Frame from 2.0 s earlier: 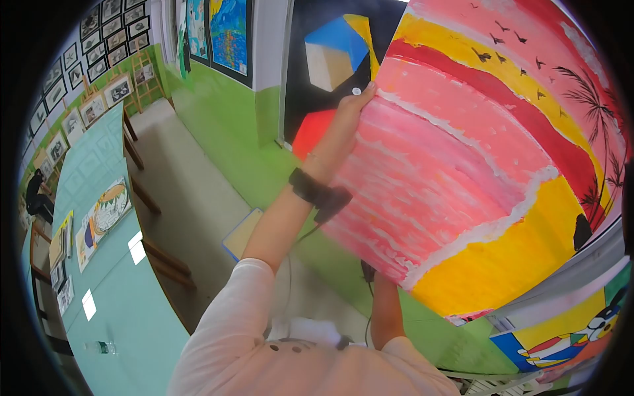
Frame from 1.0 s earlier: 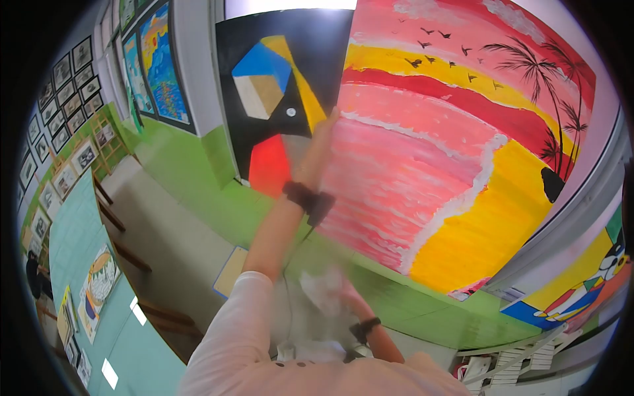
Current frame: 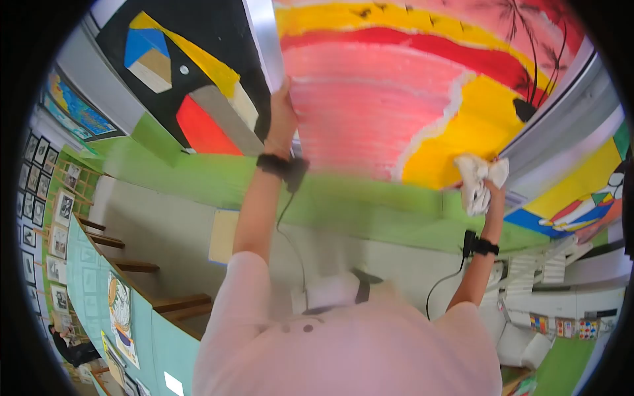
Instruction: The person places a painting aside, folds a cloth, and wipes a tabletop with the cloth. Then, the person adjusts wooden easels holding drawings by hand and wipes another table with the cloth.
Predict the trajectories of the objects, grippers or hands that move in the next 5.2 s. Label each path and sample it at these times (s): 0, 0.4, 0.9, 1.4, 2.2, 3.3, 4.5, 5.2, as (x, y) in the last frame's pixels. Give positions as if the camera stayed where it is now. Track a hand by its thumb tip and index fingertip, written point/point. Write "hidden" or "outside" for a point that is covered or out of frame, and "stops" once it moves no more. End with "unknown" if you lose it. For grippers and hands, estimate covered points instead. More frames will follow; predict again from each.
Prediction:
pink sunset beach painting: (401, 69) (419, 75) (435, 74) (425, 83) (441, 95) stops
white cloth: (479, 180) (482, 184) (485, 183) (481, 211) (415, 210) (256, 194) (440, 363) (384, 380)
left hand: (282, 76)/(296, 70) (309, 92)/(321, 91) (327, 89)/(339, 97) (314, 92)/(328, 90) (207, 156)/(237, 171) (252, 216)/(263, 211) (468, 329)/(470, 332) (387, 391)/(388, 390)
right hand: (483, 179)/(488, 164) (486, 184)/(497, 165) (489, 183)/(500, 167) (485, 209)/(497, 206) (411, 214)/(420, 204) (265, 201)/(269, 188) (442, 368)/(440, 367) (373, 381)/(364, 379)

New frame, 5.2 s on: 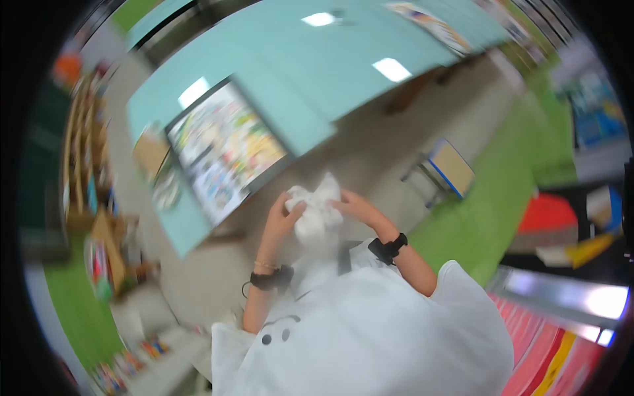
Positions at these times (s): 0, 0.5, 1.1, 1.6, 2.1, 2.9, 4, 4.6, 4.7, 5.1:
white cloth: (316, 212) (422, 168) (497, 141) (533, 173) (530, 178) (532, 183) (515, 153) (484, 100) (473, 85) (430, 56)
left hand: (303, 205)/(299, 206) (418, 150)/(416, 150) (498, 127)/(502, 129) (541, 166)/(545, 170) (539, 171)/(545, 174) (544, 180)/(547, 186) (515, 146)/(515, 137) (489, 101)/(488, 89) (478, 86)/(475, 71) (423, 55)/(415, 51)
right hand: (328, 202)/(326, 194) (484, 234)/(485, 231) (536, 274)/(534, 275) (533, 270)/(524, 270) (528, 273)/(518, 271) (518, 277)/(511, 274) (530, 188)/(531, 190) (477, 110)/(479, 103) (469, 99)/(470, 93) (440, 66)/(441, 60)

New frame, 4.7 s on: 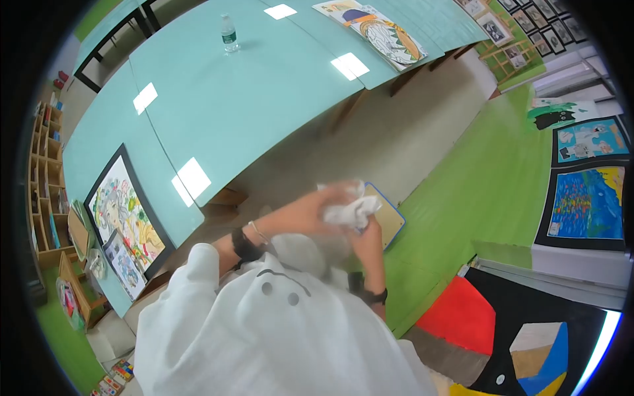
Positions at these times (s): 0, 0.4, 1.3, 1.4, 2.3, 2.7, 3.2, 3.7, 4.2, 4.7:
white cloth: (349, 209) (283, 152) (228, 50) (219, 51) (183, 49) (213, 89) (222, 109) (221, 110) (204, 103) (186, 88)
left hand: (340, 233)/(353, 187) (250, 173)/(262, 142) (191, 60)/(189, 49) (183, 68)/(179, 54) (141, 75)/(140, 74) (198, 133)/(195, 133) (196, 143)/(194, 152) (207, 112)/(209, 127) (195, 109)/(196, 123) (178, 89)/(178, 102)
right hand: (341, 226)/(353, 206) (298, 168)/(312, 146) (257, 42)/(255, 34) (260, 44)/(255, 38) (238, 13)/(234, 10) (267, 84)/(263, 84) (266, 90)/(264, 89) (242, 103)/(247, 106) (223, 91)/(230, 96) (200, 75)/(209, 81)

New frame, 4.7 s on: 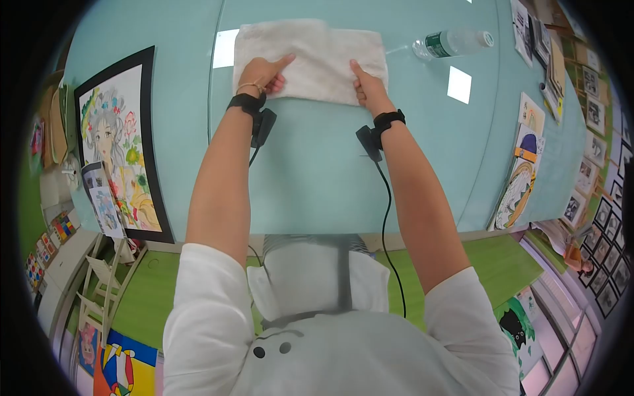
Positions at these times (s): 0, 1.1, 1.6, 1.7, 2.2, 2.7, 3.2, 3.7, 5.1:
white cloth: (311, 62) (404, 171) (452, 109) (452, 107) (440, 134) (425, 202) (461, 154) (459, 152) (465, 272)
left hand: (297, 56)/(278, 80) (401, 176)/(383, 197) (457, 113)/(439, 128) (458, 112)/(439, 125) (449, 144)/(431, 157) (429, 210)/(410, 224) (467, 161)/(450, 178) (462, 168)/(448, 170) (468, 278)/(467, 272)
right hand: (352, 62)/(355, 85) (438, 180)/(430, 198) (484, 121)/(482, 133) (484, 118)/(483, 130) (465, 152)/(455, 164) (450, 211)/(442, 227) (488, 163)/(483, 173) (485, 172)/(475, 179) (466, 283)/(462, 285)

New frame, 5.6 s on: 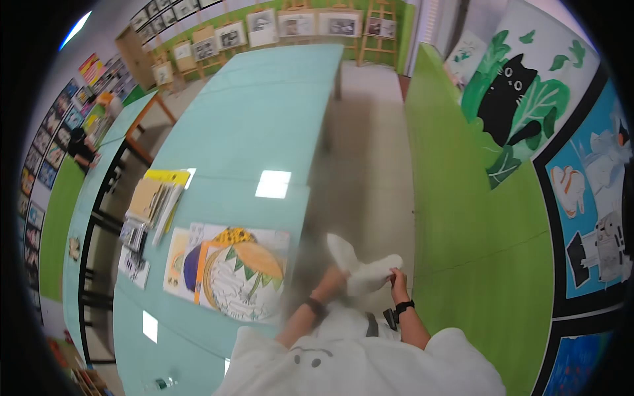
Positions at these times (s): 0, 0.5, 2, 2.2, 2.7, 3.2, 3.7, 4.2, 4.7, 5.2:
white cloth: (363, 269) (375, 203) (296, 78) (295, 97) (289, 99) (240, 128) (227, 134) (272, 119) (319, 90) (281, 93)
left hand: (347, 281)/(347, 276) (349, 202)/(349, 197) (289, 87)/(290, 83) (310, 113)/(304, 114) (298, 100)/(288, 100) (248, 127)/(238, 128) (233, 133)/(224, 135) (283, 120)/(271, 122) (332, 95)/(319, 92) (289, 98)/(279, 96)
right hand: (393, 268)/(389, 273) (402, 189)/(396, 193) (317, 71)/(315, 67) (321, 87)/(316, 83) (303, 99)/(292, 95) (257, 126)/(243, 123) (240, 134)/(229, 130) (286, 115)/(273, 112) (332, 88)/(321, 85) (293, 93)/(281, 89)

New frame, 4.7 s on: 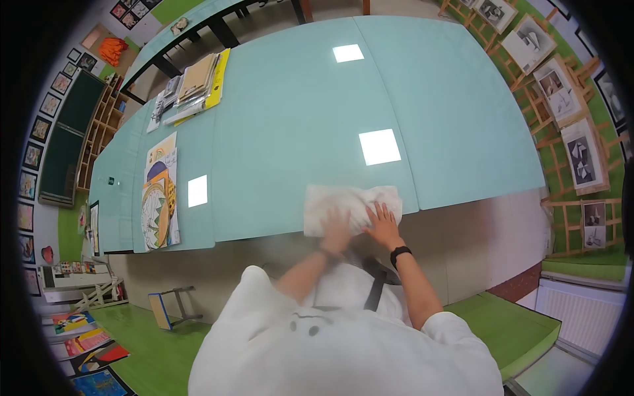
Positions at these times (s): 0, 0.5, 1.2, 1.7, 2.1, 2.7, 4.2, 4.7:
white cloth: (353, 209) (341, 141) (326, 93) (347, 165) (391, 193) (387, 108) (474, 192) (475, 127)
left hand: (353, 233)/(348, 210) (335, 160)/(333, 141) (324, 101)/(324, 90) (346, 181)/(339, 163) (385, 220)/(382, 199) (389, 128)/(382, 112) (465, 209)/(466, 192) (473, 140)/(468, 128)
right hand: (363, 230)/(368, 207) (349, 159)/(351, 135) (327, 104)/(337, 88) (355, 180)/(358, 157) (409, 209)/(406, 183) (392, 122)/(397, 102) (480, 203)/(486, 187) (478, 136)/(482, 124)

